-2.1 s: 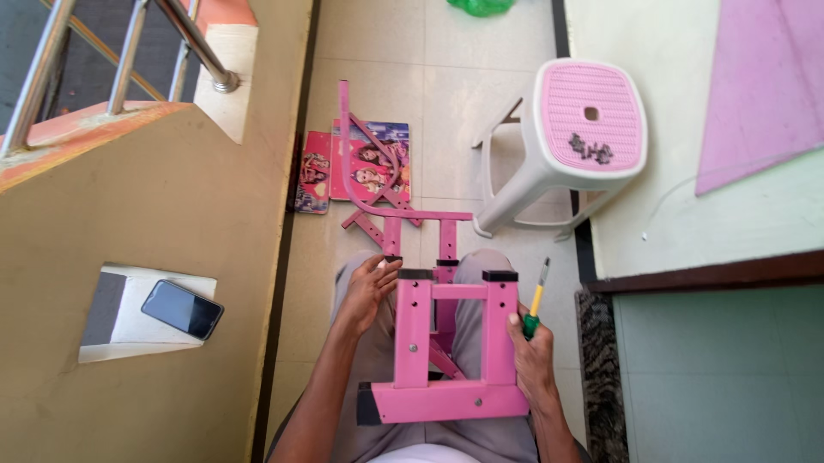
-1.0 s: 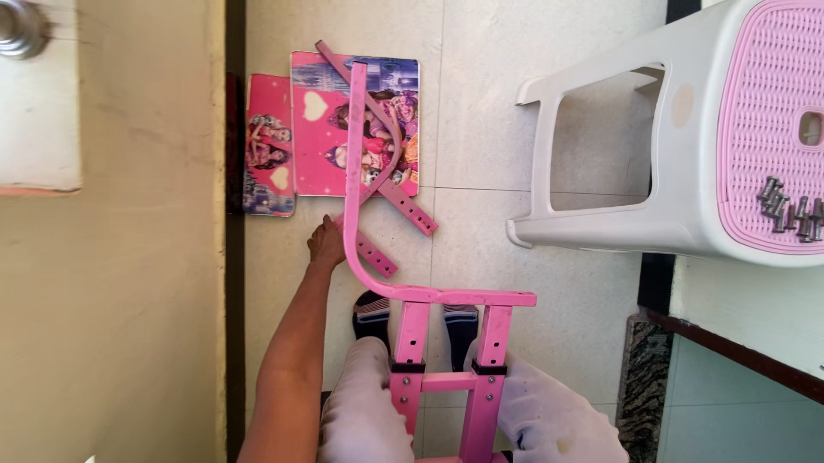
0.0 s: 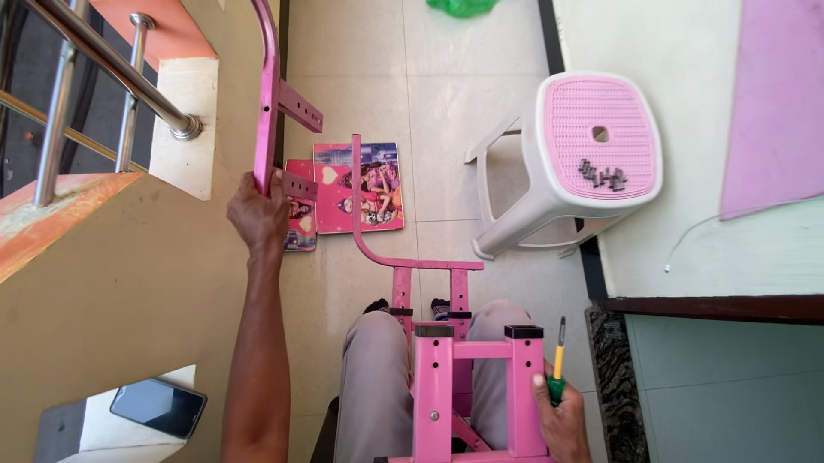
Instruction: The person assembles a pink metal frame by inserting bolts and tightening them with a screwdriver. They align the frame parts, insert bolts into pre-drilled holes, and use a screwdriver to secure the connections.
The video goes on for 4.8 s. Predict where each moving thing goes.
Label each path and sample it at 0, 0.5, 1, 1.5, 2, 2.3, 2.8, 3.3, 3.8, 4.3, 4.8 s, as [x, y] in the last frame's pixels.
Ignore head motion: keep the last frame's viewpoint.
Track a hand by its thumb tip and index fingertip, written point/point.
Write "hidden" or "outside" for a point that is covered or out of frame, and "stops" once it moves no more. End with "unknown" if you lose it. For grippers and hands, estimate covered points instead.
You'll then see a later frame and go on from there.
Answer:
pink metal base frame with black caps: [476, 379] [464, 358] stops
curved pink tube with two perforated posts: [272, 87] [316, 108] [381, 143] [441, 153] [420, 180] [441, 178] [426, 208] [424, 208] [425, 209] [427, 209] [414, 229]
green and yellow screwdriver: [559, 364] [533, 337] [530, 322] [473, 253] [524, 252] [530, 249] [511, 258] [514, 261] [517, 262] [516, 265] [512, 271]
left hand: [277, 171]/[269, 183] [312, 207]/[307, 215] [371, 236]/[365, 236] [442, 266]/[433, 258] [396, 208]/[389, 192] [427, 219]/[431, 212] [418, 243]/[422, 241] [420, 243]/[421, 240] [419, 244]/[422, 237] [415, 246]/[422, 240] [409, 267]/[417, 262]
right hand: [536, 378]/[536, 364] [515, 348]/[516, 340] [519, 327]/[529, 307] [475, 266]/[491, 246] [488, 273]/[500, 278] [501, 259]/[500, 257] [494, 273]/[490, 277] [498, 278]/[494, 283] [494, 285]/[490, 290] [494, 289]/[490, 296] [490, 293]/[493, 304]

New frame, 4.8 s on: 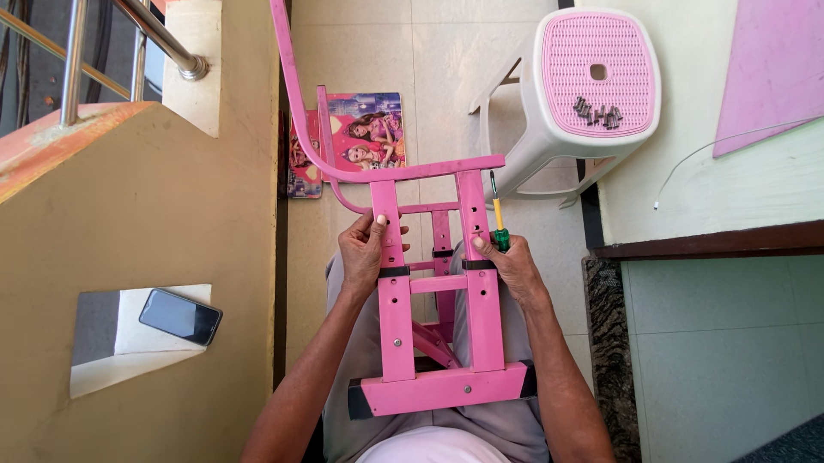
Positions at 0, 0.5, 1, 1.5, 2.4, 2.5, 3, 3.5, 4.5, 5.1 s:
pink metal base frame with black caps: [439, 316] [437, 314] [435, 311] [434, 312] [430, 305] [428, 303] [425, 304] [423, 303] [428, 297] [427, 296]
green and yellow screwdriver: [498, 216] [498, 223] [498, 221] [498, 219] [483, 213] [480, 211] [478, 212] [500, 208] [567, 196] [596, 100]
left hand: [382, 216]/[391, 210] [384, 215]/[394, 209] [383, 222]/[391, 214] [381, 217]/[392, 213] [377, 237]/[390, 242] [376, 238]/[390, 241] [377, 237]/[388, 241] [359, 239]/[391, 248] [372, 248]/[385, 247] [368, 250]/[382, 248]
right hand: [473, 242]/[477, 252] [478, 250]/[482, 266] [483, 243]/[477, 258] [479, 236]/[482, 259] [467, 236]/[470, 253] [465, 236]/[468, 251] [472, 235]/[476, 258] [495, 229]/[482, 238] [532, 214]/[528, 211] [576, 124]/[579, 139]

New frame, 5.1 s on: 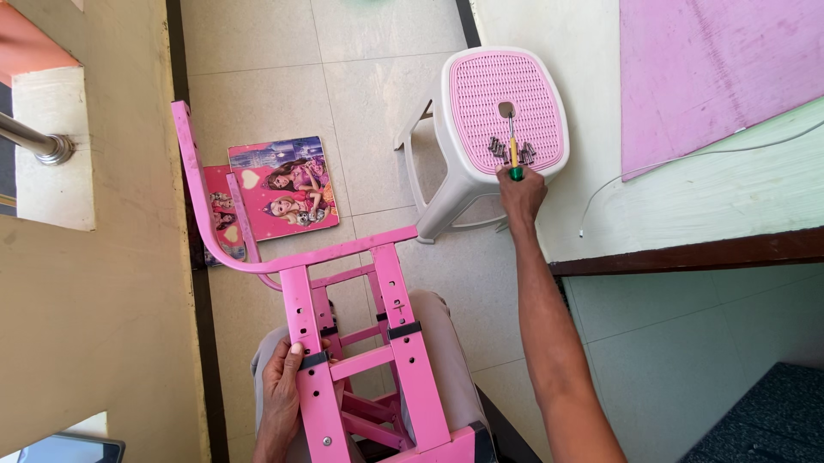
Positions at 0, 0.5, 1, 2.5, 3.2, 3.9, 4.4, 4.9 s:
green and yellow screwdriver: [514, 152] [493, 130] [485, 132] [477, 98] [476, 110] stops
small metal bolt: hidden hidden hidden hidden hidden [509, 169] [414, 357] [391, 422]
left hand: [296, 345]/[314, 336] [297, 343]/[316, 335] [297, 343]/[316, 336] [296, 345]/[313, 334] [299, 347]/[316, 336] [283, 347]/[292, 333] [393, 397]/[400, 389] [378, 385]/[395, 383]
right hand: [499, 167]/[505, 180] [485, 152]/[502, 148] [485, 150]/[499, 146] [469, 118]/[485, 116] [493, 138]/[502, 139] [520, 156]/[514, 162] [419, 355]/[417, 347] [397, 425]/[399, 415]

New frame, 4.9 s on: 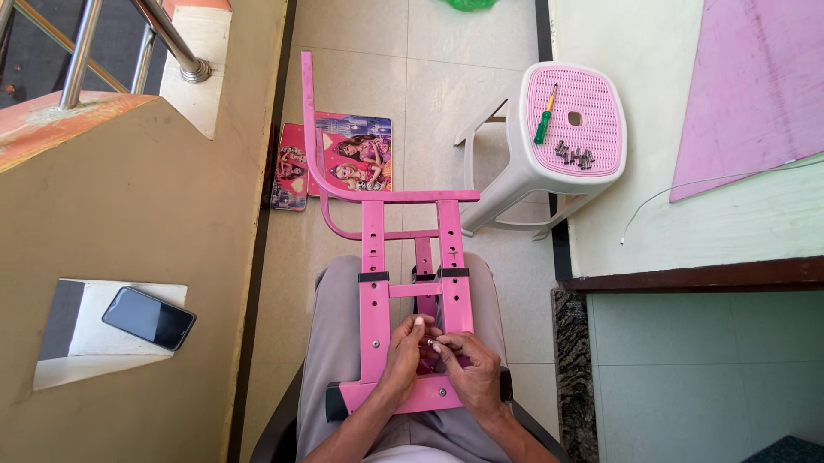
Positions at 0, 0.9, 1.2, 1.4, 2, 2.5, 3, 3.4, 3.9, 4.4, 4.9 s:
small metal bolt: [433, 342] [446, 329] [447, 327] [448, 329] [465, 320] [476, 304] [460, 292] [459, 288] [456, 284] stops
small metal nut: [429, 342] [437, 328] [438, 327] [439, 329] [440, 329] hidden hidden hidden hidden hidden hidden
left hand: [420, 318]/[433, 322] [442, 335]/[444, 324] [442, 334]/[445, 323] [443, 333]/[446, 324] [443, 332]/[447, 326] [436, 299]/[442, 294] stops
right hand: [438, 345]/[440, 338] [456, 330]/[452, 322] [455, 336]/[454, 316] [453, 336]/[448, 326] [471, 328]/[468, 320] [481, 308]/[477, 299] [465, 301]/[465, 292] [462, 298]/[461, 289] [458, 294]/[460, 283] [452, 289]/[452, 276] [454, 286]/[454, 276]

